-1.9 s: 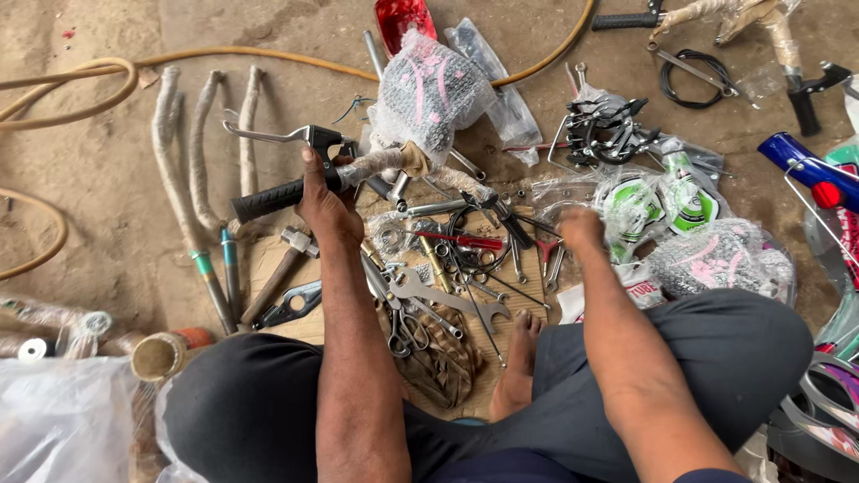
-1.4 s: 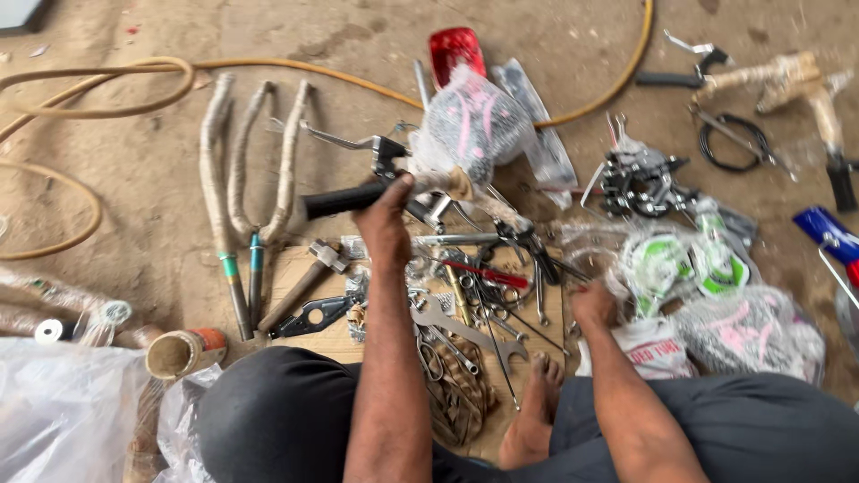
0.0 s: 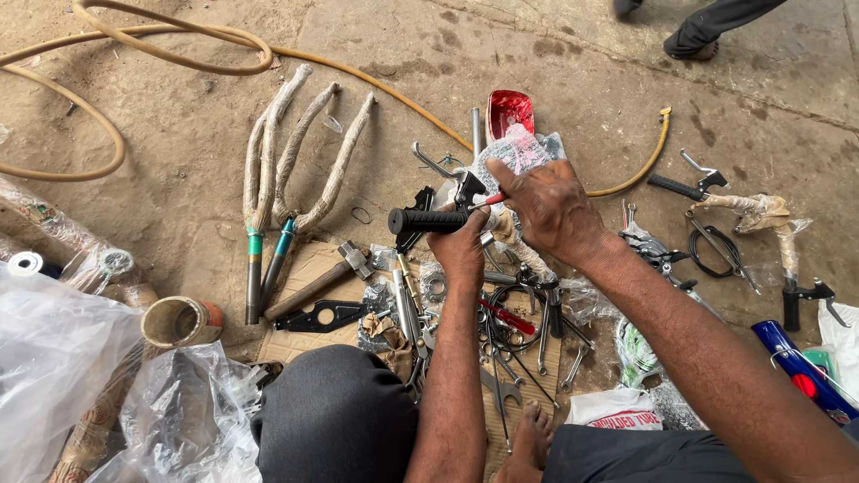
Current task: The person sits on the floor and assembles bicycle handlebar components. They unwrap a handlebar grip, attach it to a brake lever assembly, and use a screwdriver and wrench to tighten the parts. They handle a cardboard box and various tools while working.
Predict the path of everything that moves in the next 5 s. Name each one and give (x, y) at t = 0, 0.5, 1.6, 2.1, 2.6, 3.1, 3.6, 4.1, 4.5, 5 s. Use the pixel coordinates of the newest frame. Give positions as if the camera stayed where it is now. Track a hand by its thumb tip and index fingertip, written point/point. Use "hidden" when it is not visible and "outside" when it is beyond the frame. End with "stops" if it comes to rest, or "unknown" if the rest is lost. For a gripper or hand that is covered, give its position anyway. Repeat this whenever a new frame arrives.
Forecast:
wrapped handlebar with black grips and brake levers: (499, 227) (500, 227) (499, 230) (500, 231) (476, 237) (496, 232) (479, 240) (473, 242) (478, 236) (466, 241)
red Y-shaped wrench: (498, 199) (492, 199) (505, 206) (500, 212) (484, 217) (491, 215) (476, 220) (483, 219) (473, 212) (476, 215)
left hand: (483, 211)/(460, 207) (482, 213)/(459, 208) (485, 214)/(462, 209) (478, 217)/(449, 210) (474, 216)/(442, 199) (470, 217)/(440, 203) (461, 223)/(442, 212) (457, 221)/(434, 205) (453, 219)/(428, 205) (450, 218)/(433, 205)
right hand: (511, 199)/(492, 159) (503, 201)/(493, 152) (556, 193)/(528, 174) (538, 225)/(514, 211) (497, 226)/(486, 198) (513, 223)/(506, 187) (466, 204)/(485, 203) (492, 233)/(487, 214) (465, 182)/(482, 217) (473, 231)/(480, 211)

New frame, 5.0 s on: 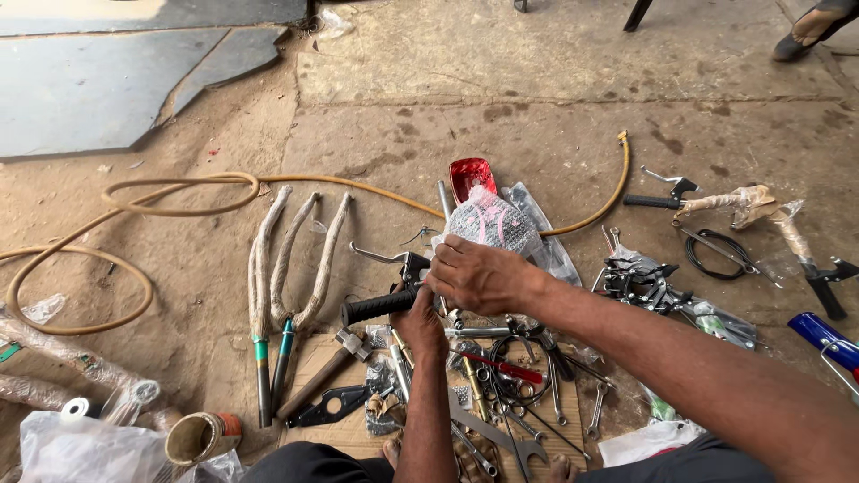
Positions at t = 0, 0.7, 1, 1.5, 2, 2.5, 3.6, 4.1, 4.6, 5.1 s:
wrapped handlebar with black grips and brake levers: (450, 303) (444, 305) (464, 291) (446, 312) (449, 311) (426, 294) (399, 341) (400, 360) (392, 315) (449, 253)
red Y-shaped wrench: (432, 282) (430, 262) (510, 258) (563, 355) (549, 354) (527, 310) (471, 353) (469, 363) (464, 338) (516, 298)
left hand: (428, 286)/(413, 277) (422, 288)/(411, 281) (432, 293)/(415, 285) (435, 318)/(437, 313) (442, 303)/(447, 309) (392, 272)/(423, 285) (387, 328)/(385, 338) (459, 361)/(462, 374) (443, 332)/(441, 345) (516, 330)/(502, 329)
right hand: (435, 296)/(438, 276) (423, 276)/(427, 276) (512, 267)/(511, 267) (559, 361)/(557, 339) (547, 359)/(550, 357) (526, 313)/(529, 306) (472, 369)/(472, 359) (467, 390)/(472, 375) (452, 351)/(462, 347) (499, 297)/(502, 306)

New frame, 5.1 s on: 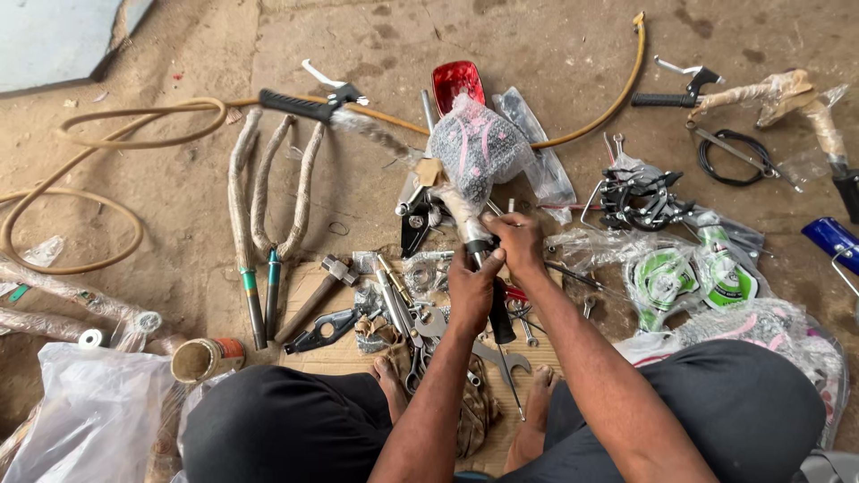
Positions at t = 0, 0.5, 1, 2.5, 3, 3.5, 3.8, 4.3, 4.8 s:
wrapped handlebar with black grips and brake levers: (428, 173) (452, 172) (448, 171) (449, 176) stops
red Y-shaped wrench: (502, 217) (537, 243) (536, 240) (531, 264) (536, 262) (534, 263) (532, 263) (530, 264) (523, 268)
left hand: (497, 251)/(485, 250) (489, 250)/(501, 265) (489, 246)/(506, 259) (509, 244)/(518, 265) (510, 242)/(520, 264) (510, 247)/(519, 265) (509, 245)/(519, 262) (504, 244)/(516, 269) (509, 251)/(516, 270)
right hand: (484, 218)/(488, 227) (517, 243)/(531, 245) (518, 241)/(526, 245) (552, 274)/(540, 279) (534, 276)/(534, 309) (512, 278)/(523, 271) (519, 280)/(535, 277) (540, 281)/(545, 259) (553, 284)/(539, 268)

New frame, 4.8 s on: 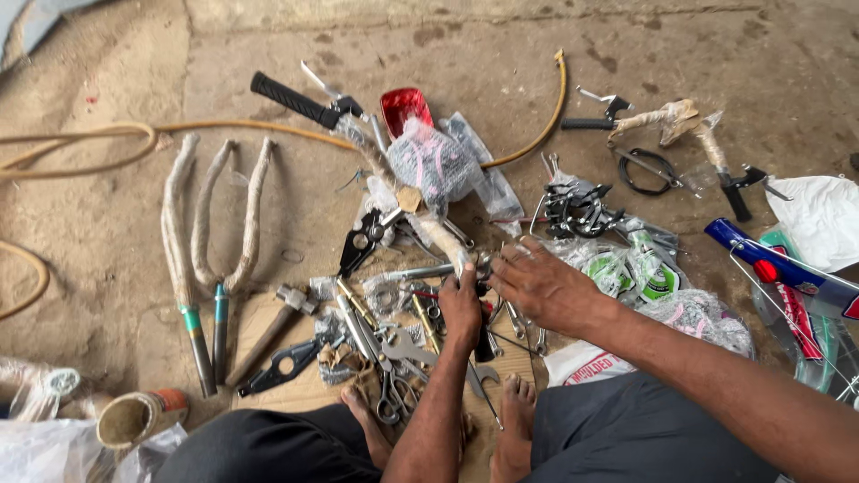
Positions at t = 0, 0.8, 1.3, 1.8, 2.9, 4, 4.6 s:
wrapped handlebar with black grips and brake levers: (408, 199) (398, 205) (395, 207) (387, 213) (386, 214) (392, 214) (406, 215)
red Y-shaped wrench: (489, 279) (487, 301) hidden hidden (481, 301) (477, 293) (487, 304)
left hand: (470, 265)/(477, 283) (468, 263)/(470, 283) (461, 260)/(470, 284) (459, 260)/(467, 284) (457, 267)/(467, 282) (458, 275)/(463, 295) (478, 293)/(469, 299)
right hand: (517, 292)/(503, 278) (493, 250)/(503, 233) (470, 261)/(482, 278) (476, 249)/(482, 230) (479, 253)/(492, 232) (477, 295)/(488, 292) (487, 279)/(497, 272)

